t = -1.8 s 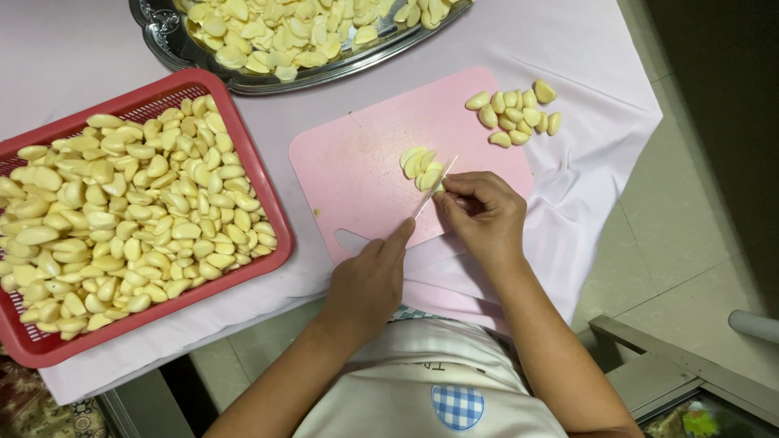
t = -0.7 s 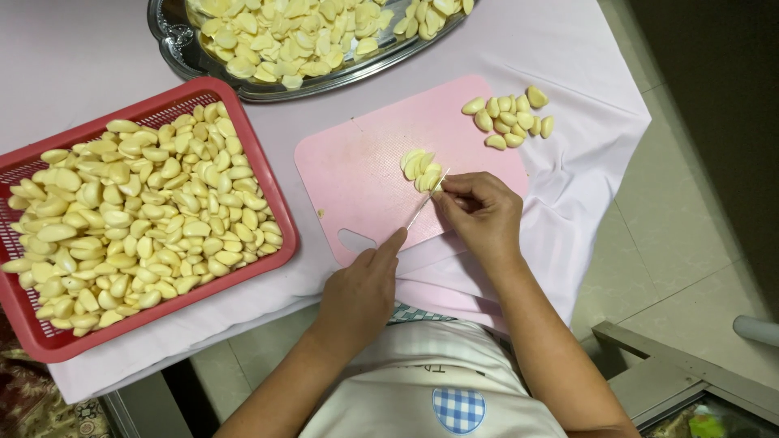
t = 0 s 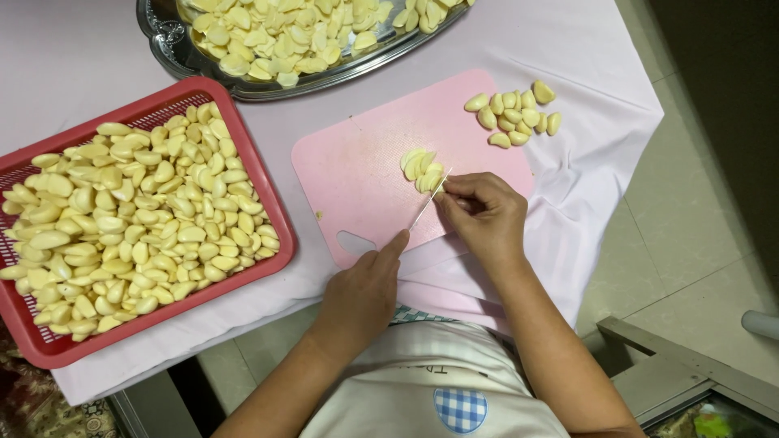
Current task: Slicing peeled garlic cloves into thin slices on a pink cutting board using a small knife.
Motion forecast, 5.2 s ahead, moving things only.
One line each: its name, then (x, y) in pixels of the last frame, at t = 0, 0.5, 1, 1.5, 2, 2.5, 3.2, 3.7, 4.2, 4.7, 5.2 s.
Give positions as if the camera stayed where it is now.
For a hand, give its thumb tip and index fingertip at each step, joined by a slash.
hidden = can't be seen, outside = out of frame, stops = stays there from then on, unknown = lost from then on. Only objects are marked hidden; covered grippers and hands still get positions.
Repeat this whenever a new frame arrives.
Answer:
small knife with dark green handle: (417, 215) (427, 201) (417, 210) (416, 218) (416, 216) (420, 212) (412, 220) (412, 224) (418, 215) (426, 204) (411, 226)
left hand: (391, 269)/(400, 235) (404, 247)/(414, 215) (393, 254)/(401, 222) (389, 270)/(398, 235) (390, 264)/(401, 233) (397, 255)/(406, 226) (387, 260)/(394, 232) (386, 271)/(396, 237) (393, 261)/(403, 232) (405, 244)/(413, 215) (389, 267)/(397, 235)

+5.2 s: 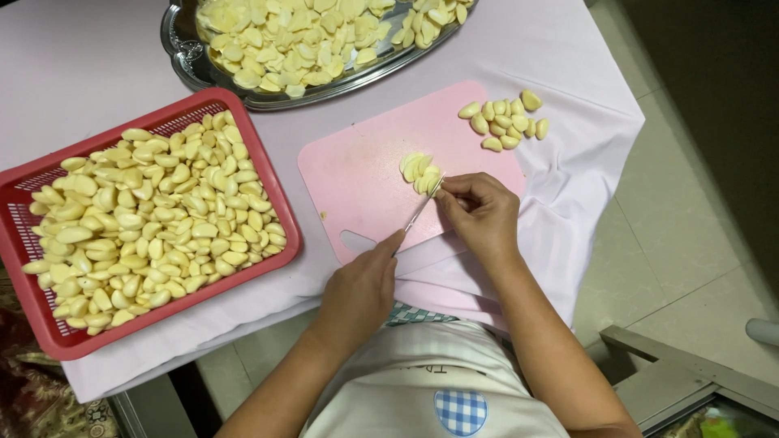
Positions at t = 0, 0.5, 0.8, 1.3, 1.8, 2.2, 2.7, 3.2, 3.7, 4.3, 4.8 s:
small knife with dark green handle: (410, 223) (411, 223) (413, 219) (421, 210) (416, 216) (408, 228) (411, 224) (420, 214) (429, 198) (406, 228) (404, 239)
peeled garlic clove: (437, 186) (438, 187) (439, 186) (437, 187) (439, 187) (438, 187) (439, 187) (439, 186) (438, 189) (450, 177) outside
left hand: (390, 261)/(398, 233) (387, 266)/(396, 238) (392, 258)/(402, 233) (400, 250)/(409, 224) (394, 258)/(403, 227) (386, 268)/(394, 239) (389, 266)/(398, 239) (400, 253)/(406, 227) (407, 238)/(415, 210) (389, 257)/(398, 231) (393, 261)/(394, 220)
right hand: (440, 193)/(444, 184) (442, 192)/(446, 183) (441, 192)/(446, 184) (439, 193)/(444, 184) (441, 193)/(445, 184) (443, 193)/(445, 184) (444, 193)/(446, 184) (442, 193)/(447, 185) (440, 193)/(446, 180) (444, 179)/(451, 171) outside

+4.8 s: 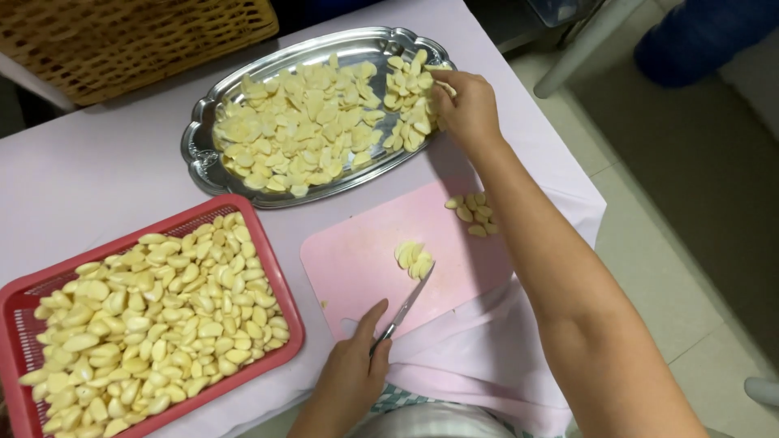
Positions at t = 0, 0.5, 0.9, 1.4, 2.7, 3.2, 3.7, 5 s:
small knife with dark green handle: (397, 320) (393, 322) (390, 318) (395, 311) (424, 281) (403, 269) (409, 312) (407, 303)
plump peeled garlic clove: (504, 189) (505, 188) (506, 210) (467, 263) (438, 302) (437, 298) (451, 281) (426, 277)
left hand: (388, 343)/(387, 301) (386, 340)/(386, 303) (382, 343)/(379, 301) (385, 338)/(382, 296) (416, 303)/(419, 280) (391, 298)/(394, 274) (399, 340)/(399, 302) (392, 343)/(398, 309)
right hand: (437, 87)/(431, 73) (513, 194)/(498, 183) (514, 219)/(503, 198) (478, 268)/(462, 252) (444, 314)/(455, 266) (446, 296)/(442, 274) (450, 290)/(482, 252) (430, 278)/(436, 268)

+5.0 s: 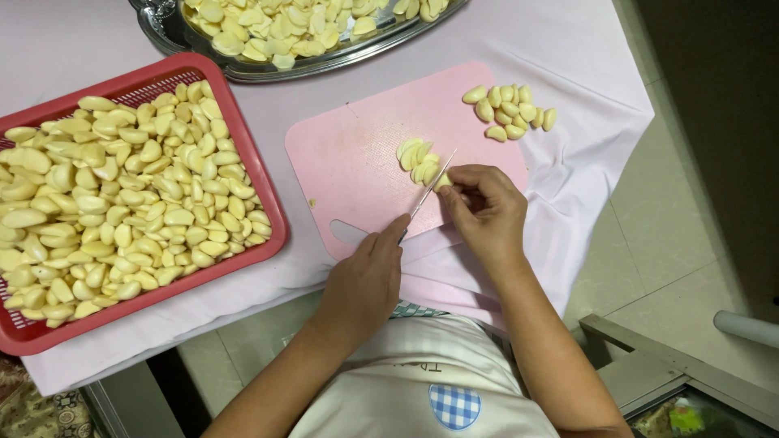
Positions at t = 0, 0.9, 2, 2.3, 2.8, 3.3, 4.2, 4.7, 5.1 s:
small knife with dark green handle: (415, 211) (418, 210) (419, 210) (425, 199) (417, 212) (417, 213) (427, 199) (420, 209) (420, 210)
left hand: (395, 251)/(403, 217) (399, 251)/(408, 219) (401, 250)/(409, 220) (406, 238)/(414, 208) (393, 252)/(403, 220) (394, 255)/(404, 223) (407, 238)/(416, 207) (398, 248)/(406, 217) (396, 250)/(406, 221)

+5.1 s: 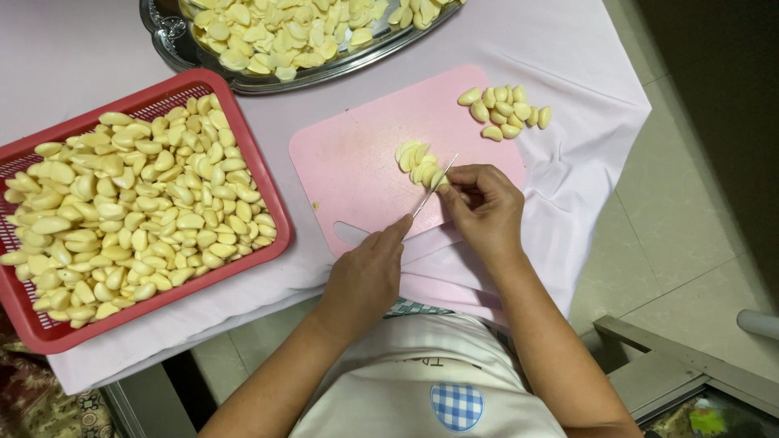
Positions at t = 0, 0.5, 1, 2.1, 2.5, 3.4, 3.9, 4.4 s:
small knife with dark green handle: (419, 208) (421, 205) (429, 194) (417, 213) (422, 206) (410, 218) (415, 218) (422, 208)
left hand: (396, 248)/(405, 219) (401, 244)/(409, 214) (409, 234)/(418, 201) (397, 253)/(404, 222) (403, 245)/(411, 216) (395, 249)/(403, 218) (393, 258)/(401, 226) (403, 247)/(410, 217)

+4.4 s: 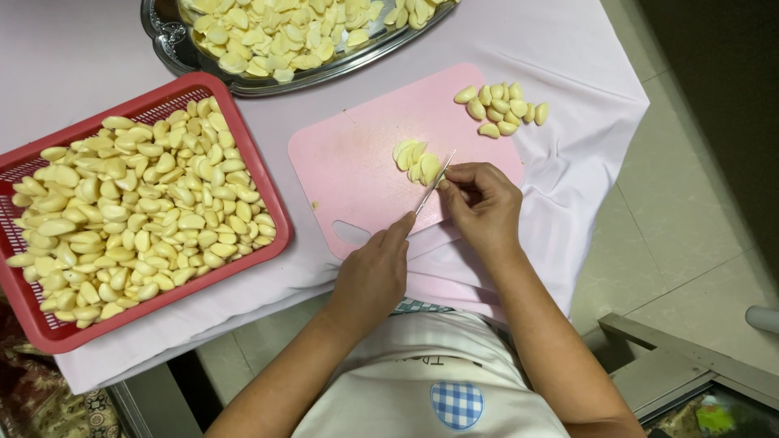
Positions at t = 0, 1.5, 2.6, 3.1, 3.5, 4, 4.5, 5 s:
small knife with dark green handle: (420, 206) (413, 216) (425, 201) (421, 206) (414, 216) (417, 213) (419, 209) (431, 189)
left hand: (402, 245)/(409, 215) (392, 256)/(399, 226) (406, 239)/(412, 210) (400, 252)/(408, 216) (393, 257)/(400, 225) (398, 251)/(404, 221) (403, 243)/(410, 214) (414, 224)/(421, 196)

